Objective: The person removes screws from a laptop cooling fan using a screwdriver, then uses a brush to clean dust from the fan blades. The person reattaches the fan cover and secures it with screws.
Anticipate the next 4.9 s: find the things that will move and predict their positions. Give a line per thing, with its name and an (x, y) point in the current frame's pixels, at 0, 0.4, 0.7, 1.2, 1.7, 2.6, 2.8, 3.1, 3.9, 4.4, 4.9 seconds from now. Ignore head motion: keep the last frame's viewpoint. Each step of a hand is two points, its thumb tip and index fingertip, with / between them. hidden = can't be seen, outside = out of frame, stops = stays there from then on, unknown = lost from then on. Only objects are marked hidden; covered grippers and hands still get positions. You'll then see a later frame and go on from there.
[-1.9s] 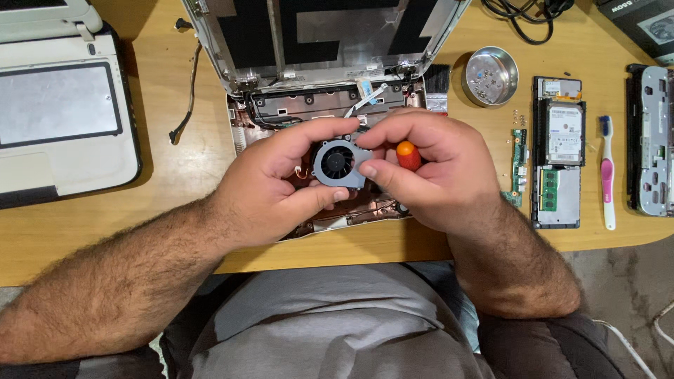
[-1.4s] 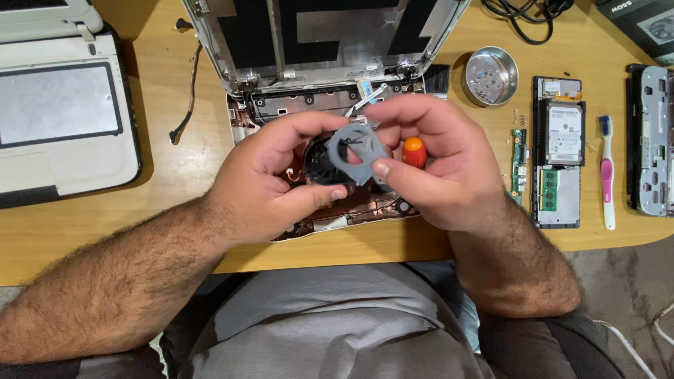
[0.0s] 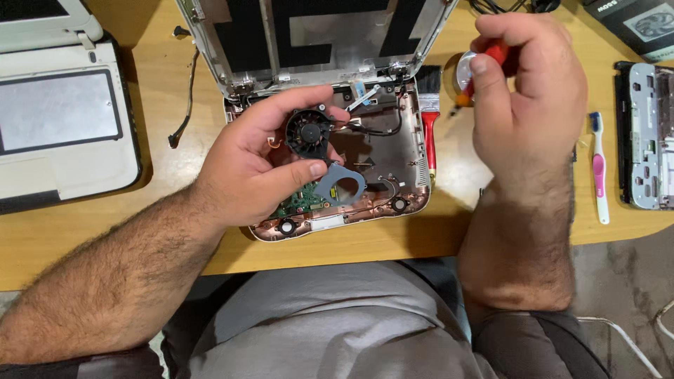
black laptop cooling fan: (309, 132) (315, 141) (319, 140) (324, 148) (328, 149) (328, 152) (325, 148) (324, 151) (332, 137) (329, 137) (336, 143)
gray metal fan cover: (340, 184) (343, 189) (343, 188) (343, 198) (335, 200) (342, 203) (333, 203) (321, 209) (303, 191) (305, 192) (310, 198)
red and orange screwdriver: (474, 84) (462, 135) (453, 155) (478, 133) stops
red-handled paintbrush: (429, 119) (429, 119) (429, 119) (429, 119) (430, 121) (455, 89) (474, 80) (492, 82) (445, 157) (421, 172) (410, 192)
left hand: (327, 164)/(331, 96) (328, 175)/(336, 104) (327, 171)/(339, 103) (328, 181)/(340, 123) (333, 184)/(346, 121) (328, 184)/(348, 129) (325, 182)/(347, 124) (322, 182)/(314, 150) (315, 154)/(308, 144) (320, 156)/(310, 148) (323, 160)/(325, 124)
right hand: (485, 60)/(484, 28) (455, 126)/(453, 115) (451, 129)/(445, 125) (438, 131)/(450, 126) (433, 129)/(438, 120) (461, 105)/(463, 95) (487, 90)/(483, 83) (495, 96)/(489, 106) (446, 172)/(454, 148) (416, 195)/(408, 172) (402, 211)/(388, 192)

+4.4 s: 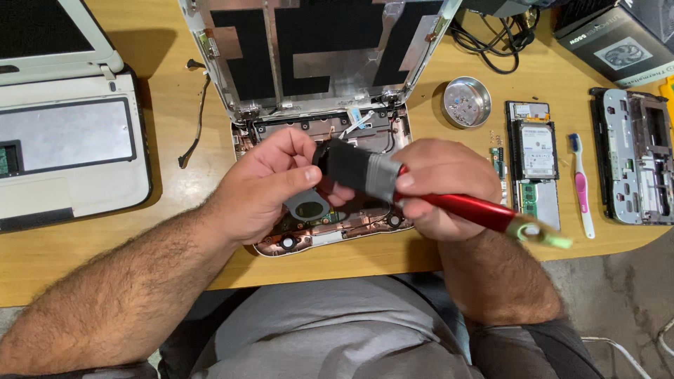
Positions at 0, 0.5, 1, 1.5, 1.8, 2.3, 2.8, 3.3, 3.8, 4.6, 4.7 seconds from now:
black laptop cooling fan: (329, 157) (335, 162) (335, 167) (339, 176) (337, 174) (342, 181) (343, 183) (341, 182) (341, 183) (328, 160) (326, 157)
gray metal fan cover: (306, 206) (311, 212) (323, 217) (312, 225) (309, 225) (314, 228) (315, 232) (315, 231) (315, 232) (307, 218) (307, 215)
red-handled paintbrush: (411, 186) (402, 204) (406, 206) (402, 205) (401, 224) (403, 210) (407, 208) (410, 205) (406, 213) (465, 148) (457, 152)
left hand: (320, 173)/(311, 166) (322, 177)/(325, 145) (325, 185)/(337, 143) (329, 193)/(346, 155) (328, 193)/(345, 151) (333, 199)/(350, 157) (332, 202)/(351, 161) (333, 200)/(351, 159) (330, 202)/(348, 160) (317, 179)/(330, 130) (316, 177)/(327, 126)
right hand: (407, 206)/(399, 186) (394, 220)/(382, 205) (398, 219)/(389, 205) (394, 227)/(382, 204) (389, 246)/(375, 225) (387, 231)/(378, 210) (394, 224)/(386, 211) (398, 226)/(390, 204) (380, 228)/(384, 214) (472, 171)/(467, 157) (464, 175)/(457, 170)

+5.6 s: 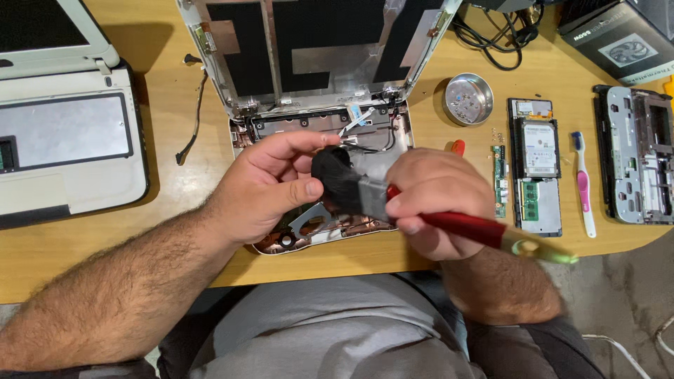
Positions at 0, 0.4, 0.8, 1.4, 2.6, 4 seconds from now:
left hand: (321, 189)/(332, 142) (324, 196)/(336, 148) (328, 199)/(337, 151) (327, 200)/(343, 157) (321, 195)/(336, 149) (326, 193)/(327, 143)
right hand: (403, 217)/(393, 211) (404, 215)/(393, 209) (407, 222)/(391, 214) (408, 212)/(400, 198) (406, 232)/(388, 223) (390, 234)/(376, 219)

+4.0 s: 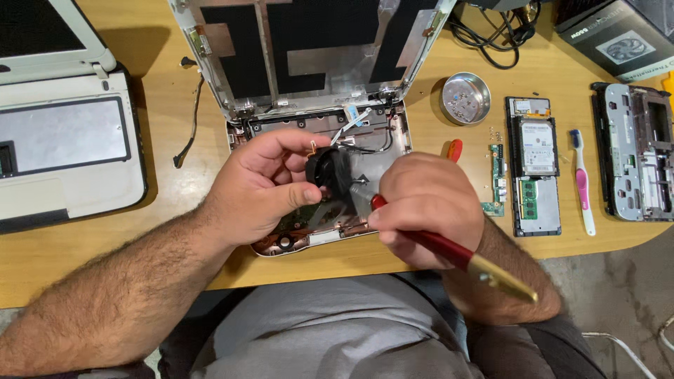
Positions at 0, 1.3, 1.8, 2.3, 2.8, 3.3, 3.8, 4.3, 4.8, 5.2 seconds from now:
black laptop cooling fan: (324, 168) (321, 160) (325, 172) (328, 176) (332, 184) (326, 174) (327, 170) (325, 170) (321, 162) (322, 163)
gray metal fan cover: (302, 217) (314, 217) (304, 227) (304, 233) (306, 238) (303, 233) (304, 229) (304, 228) (298, 222) (300, 222)
red-handled paintbrush: (395, 218) (445, 215) (419, 206) (400, 218) (423, 203) (387, 230) (404, 207) (391, 215) (413, 226) (410, 219)
left hand: (322, 195)/(323, 145) (311, 184)/(321, 135) (320, 196)/(332, 151) (322, 203)/(336, 156) (326, 211)/(341, 164) (318, 205)/(334, 154) (316, 200)/(332, 152) (314, 197)/(325, 151) (304, 183)/(324, 139) (308, 182)/(325, 143)
right hand: (385, 235)/(371, 219) (456, 238)/(431, 220) (410, 215)/(403, 202) (392, 242)/(380, 223) (400, 220)/(414, 194) (358, 237)/(373, 227) (389, 201)/(386, 196) (371, 213)/(373, 213) (420, 254)/(396, 236) (390, 224)/(407, 245)

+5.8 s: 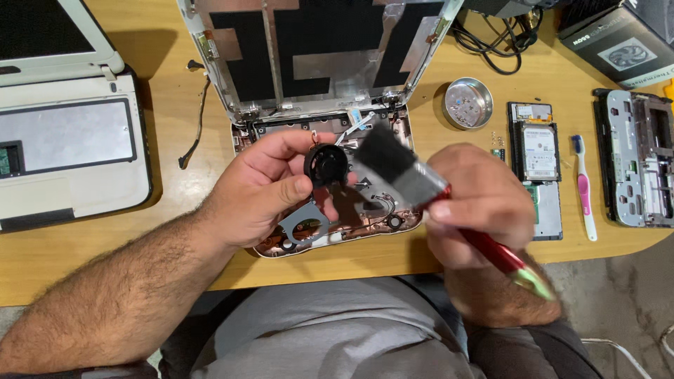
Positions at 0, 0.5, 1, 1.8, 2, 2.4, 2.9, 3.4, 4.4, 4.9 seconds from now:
black laptop cooling fan: (326, 165) (325, 162) (317, 152) (328, 193) (328, 195) (328, 193) (328, 200) (333, 198) (335, 189) (336, 185)
gray metal fan cover: (304, 223) (306, 221) (312, 216) (295, 249) (295, 250) (285, 247) (284, 252) (295, 250) (300, 240) (307, 236)
red-handled paintbrush: (444, 202) (432, 232) (396, 230) (473, 179) (490, 168) (486, 182) (481, 184) (486, 191) (425, 225) (445, 209)
left hand: (309, 186)/(330, 143) (314, 180)/(327, 138) (307, 173)/(317, 130) (300, 209)/(337, 171) (301, 212)/(337, 170) (300, 198)/(338, 169) (303, 211)/(334, 188) (308, 211)/(329, 184) (316, 199)/(332, 176) (315, 196)/(333, 169)
right hand: (430, 214)/(435, 211) (436, 250)/(417, 243) (393, 234)/(382, 229) (460, 191)/(491, 182) (488, 186)/(508, 167) (498, 206)/(508, 181) (496, 201)/(505, 189) (509, 208)/(510, 182) (425, 245)/(415, 226) (437, 211)/(435, 217)

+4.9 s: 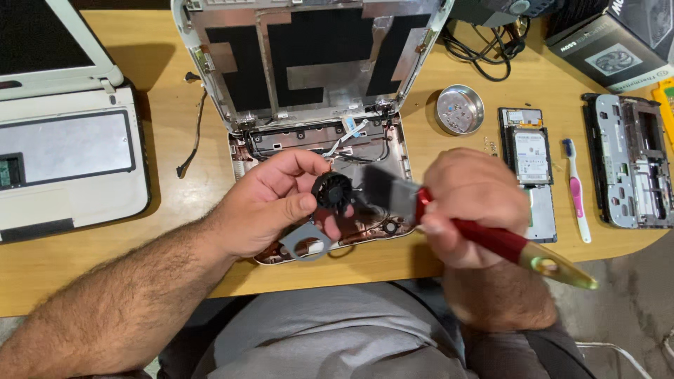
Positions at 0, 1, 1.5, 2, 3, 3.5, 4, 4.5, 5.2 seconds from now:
black laptop cooling fan: (333, 192) (331, 188) (330, 185) (328, 182) (319, 169) (302, 148) (304, 152) (304, 154) (308, 156)
gray metal fan cover: (305, 242) (316, 237) (317, 234) (319, 230) (313, 218) (304, 199) (305, 203) stops
red-handled paintbrush: (438, 214) (408, 209) (431, 199) (435, 219) (497, 142) (538, 88) (494, 65) (437, 84) (413, 110)
left hand: (312, 203)/(329, 176) (316, 197)/(331, 174) (318, 201)/(330, 173) (314, 192)/(325, 164) (301, 176)/(316, 155) (284, 157)/(297, 132) (285, 162)/(299, 134) (284, 165)/(297, 137) (290, 166)/(302, 139)
right hand: (430, 215)/(429, 222) (405, 217)/(407, 214) (419, 207)/(420, 200) (436, 233)/(429, 229) (503, 150)/(519, 143) (560, 116)/(553, 92) (502, 81)/(487, 62) (444, 103)/(435, 84) (424, 159)/(419, 118)

